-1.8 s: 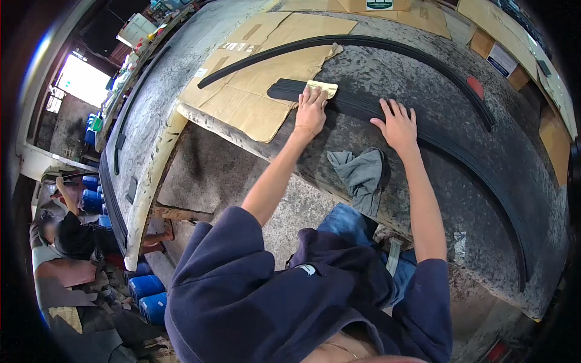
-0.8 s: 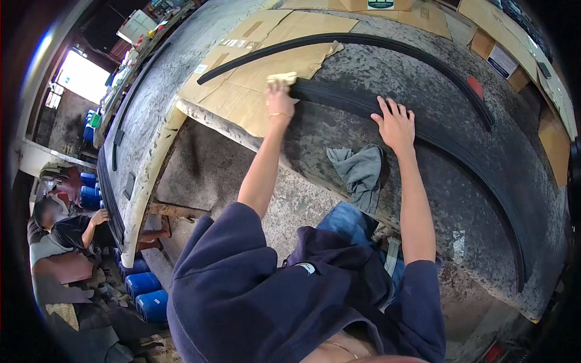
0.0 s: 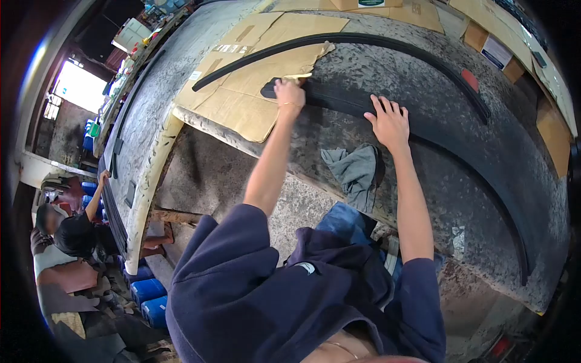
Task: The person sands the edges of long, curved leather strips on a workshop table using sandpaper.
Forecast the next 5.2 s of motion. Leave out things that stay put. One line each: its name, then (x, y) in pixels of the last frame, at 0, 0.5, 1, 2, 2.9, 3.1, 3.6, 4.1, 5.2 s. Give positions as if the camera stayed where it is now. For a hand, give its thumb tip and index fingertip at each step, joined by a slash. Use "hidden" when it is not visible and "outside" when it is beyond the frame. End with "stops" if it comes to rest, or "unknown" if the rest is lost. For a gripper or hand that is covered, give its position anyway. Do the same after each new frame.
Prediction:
pale yellow sandpaper sheet: (295, 78) (345, 95) (358, 95) (269, 79) (253, 91) stops
wide bundle of black leather strips: (384, 111) (392, 116) (398, 119) (389, 115) (385, 116) (386, 125) (376, 122) (376, 123) (387, 126)
left hand: (299, 92)/(296, 81) (349, 109)/(349, 93) (357, 110)/(361, 102) (276, 91)/(276, 89) (310, 112)/(304, 90) (321, 133)/(316, 109) (327, 135)/(324, 113) (310, 133)/(302, 109) (318, 137)/(310, 114)
right hand: (367, 114)/(374, 96) (397, 131)/(410, 104) (427, 143)/(448, 122) (428, 141)/(446, 122) (420, 142)/(426, 121) (431, 147)/(436, 124) (389, 145)/(393, 120) (375, 147)/(376, 122) (418, 151)/(431, 135)

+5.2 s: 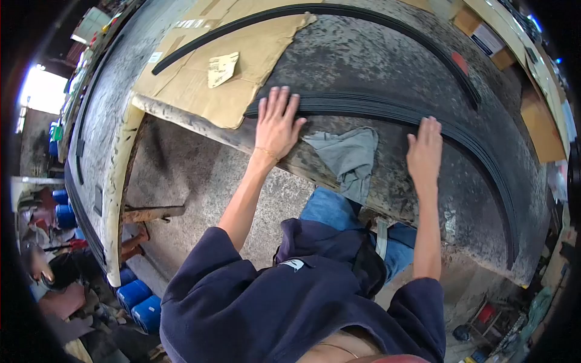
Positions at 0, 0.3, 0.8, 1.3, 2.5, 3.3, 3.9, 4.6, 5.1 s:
pale yellow sandpaper sheet: (222, 69) (222, 69) (222, 69) (222, 69) (222, 69) (358, 89) (460, 132) (407, 109) (454, 123)
wide bundle of black leather strips: (381, 108) (386, 108) (389, 108) (389, 110) (384, 105) (396, 108) (420, 117) stops
left hand: (303, 120)/(294, 94) (333, 120)/(332, 92) (333, 118)/(331, 90) (300, 115)/(296, 90) (388, 117)/(387, 92) (387, 120)/(387, 94) (386, 116)/(384, 86) (384, 115)/(375, 83) (387, 117)/(375, 84)
right hand: (412, 136)/(427, 120) (396, 139)/(405, 116) (404, 140)/(417, 120) (385, 129)/(395, 106) (427, 113)/(441, 107) (370, 55)/(379, 41) (438, 126)/(439, 114) (392, 113)/(390, 102) (441, 121)/(438, 112)

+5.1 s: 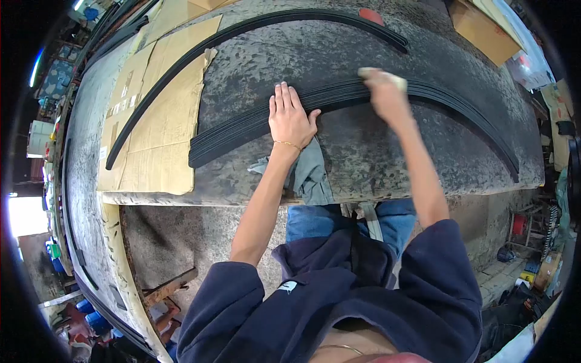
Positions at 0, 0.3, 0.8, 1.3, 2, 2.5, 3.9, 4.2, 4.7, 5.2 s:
pale yellow sandpaper sheet: (386, 80) (333, 94) (379, 84) (416, 85) (332, 97) (335, 99) (338, 91) (374, 86) (364, 86) (364, 85)
wide bundle of black leather strips: (346, 93) (356, 92) (350, 93) (351, 93) (356, 91) (359, 90) (320, 101) (315, 101) (322, 101) (331, 98)
left hand: (316, 111)/(289, 87) (315, 110)/(290, 87) (315, 108)/(290, 87) (316, 108)/(291, 86) (313, 109)/(290, 87) (315, 118)/(292, 87) (260, 128)/(230, 108) (259, 132)/(231, 109) stops
right hand: (372, 85)/(366, 78) (328, 105)/(319, 90) (368, 88)/(358, 77) (402, 84)/(398, 76) (314, 107)/(305, 95) (324, 111)/(315, 98) (317, 98)/(317, 89) (362, 92)/(353, 82) (352, 93)/(344, 82) (352, 95)/(345, 85)

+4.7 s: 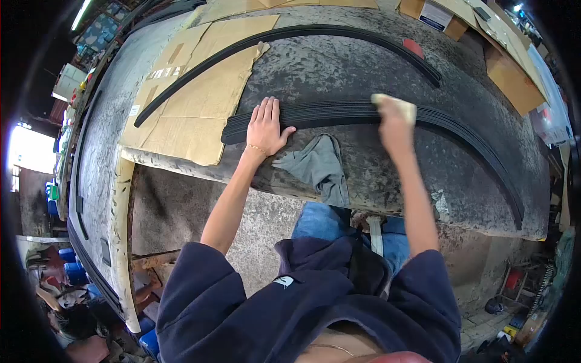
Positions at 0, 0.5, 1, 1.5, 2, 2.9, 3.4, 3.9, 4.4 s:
pale yellow sandpaper sheet: (397, 107) (396, 107) (412, 156) (402, 161) stops
wide bundle of black leather strips: (357, 113) (365, 112) (376, 110) (377, 115) (378, 114) (371, 120) (363, 116) (354, 115) (358, 115)
grey cloth rag: (320, 166) (320, 166) (320, 166) (320, 166) (320, 166) (329, 169) (376, 115) (248, 130) (286, 156)
left hand: (294, 126)/(275, 98) (294, 127)/(276, 99) (283, 131)/(274, 108) (354, 127)/(351, 102) (355, 126)/(353, 101) (330, 160)/(323, 130) (410, 130)/(410, 108) (283, 126)/(272, 104) (324, 146)/(308, 141)
right hand: (385, 111)/(380, 101) (384, 114)/(380, 104) (385, 160)/(393, 147) (362, 128)/(370, 105) (386, 122)/(396, 100) (402, 126)/(413, 106) (406, 132)/(421, 101) (404, 130)/(419, 101) (404, 129)/(412, 104)

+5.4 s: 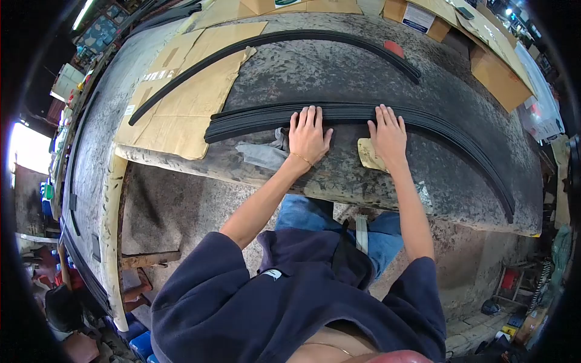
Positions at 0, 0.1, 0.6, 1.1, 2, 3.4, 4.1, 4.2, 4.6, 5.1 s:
pale yellow sandpaper sheet: (371, 154) (371, 154) (371, 154) (371, 154) (371, 154) (371, 154) (349, 117) (388, 114) (378, 112) (414, 115)
left hand: (331, 130)/(320, 107) (330, 130)/(319, 107) (330, 129)/(319, 105) (329, 130)/(321, 105) (327, 131)/(322, 109) (327, 133)/(320, 107) (325, 124)/(317, 90) stops
right hand: (370, 122)/(379, 108) (375, 122)/(385, 108) (375, 123)/(381, 109) (376, 120)/(388, 108) (379, 125)/(392, 109) (343, 157)/(354, 127) (348, 129)/(337, 115) (386, 126)/(380, 111) (379, 124)/(369, 108) (410, 124)/(408, 115)

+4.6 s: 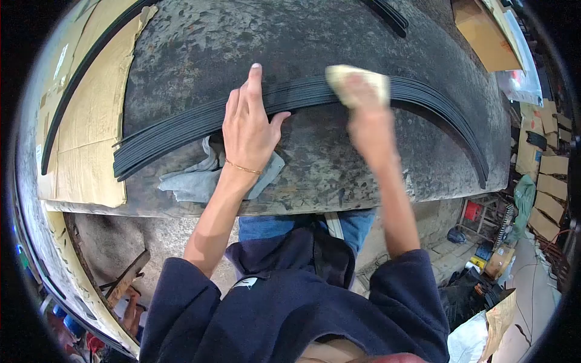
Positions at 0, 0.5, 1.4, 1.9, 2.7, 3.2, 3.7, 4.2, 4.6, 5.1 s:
pale yellow sandpaper sheet: (359, 85) (403, 86) (390, 77) (411, 88) (285, 88) (285, 84) (287, 82) (315, 96) (327, 84) (376, 76)
wide bundle of black leather strips: (320, 90) (329, 91) (318, 94) (319, 93) (325, 90) (326, 90) (329, 90) (333, 88) (335, 87) hidden
left hand: (281, 113)/(255, 63) (282, 112)/(257, 64) (283, 114)/(249, 64) (280, 123)/(257, 83) (275, 108)/(234, 66) stops
right hand: (360, 105)/(346, 81) (398, 100)/(396, 86) (382, 93)/(375, 76) (402, 94)/(401, 83) (270, 109)/(258, 93) (276, 111)/(266, 91) (280, 108)/(268, 91) (318, 122)/(305, 100) (315, 106)/(310, 89) (364, 87)/(364, 74)

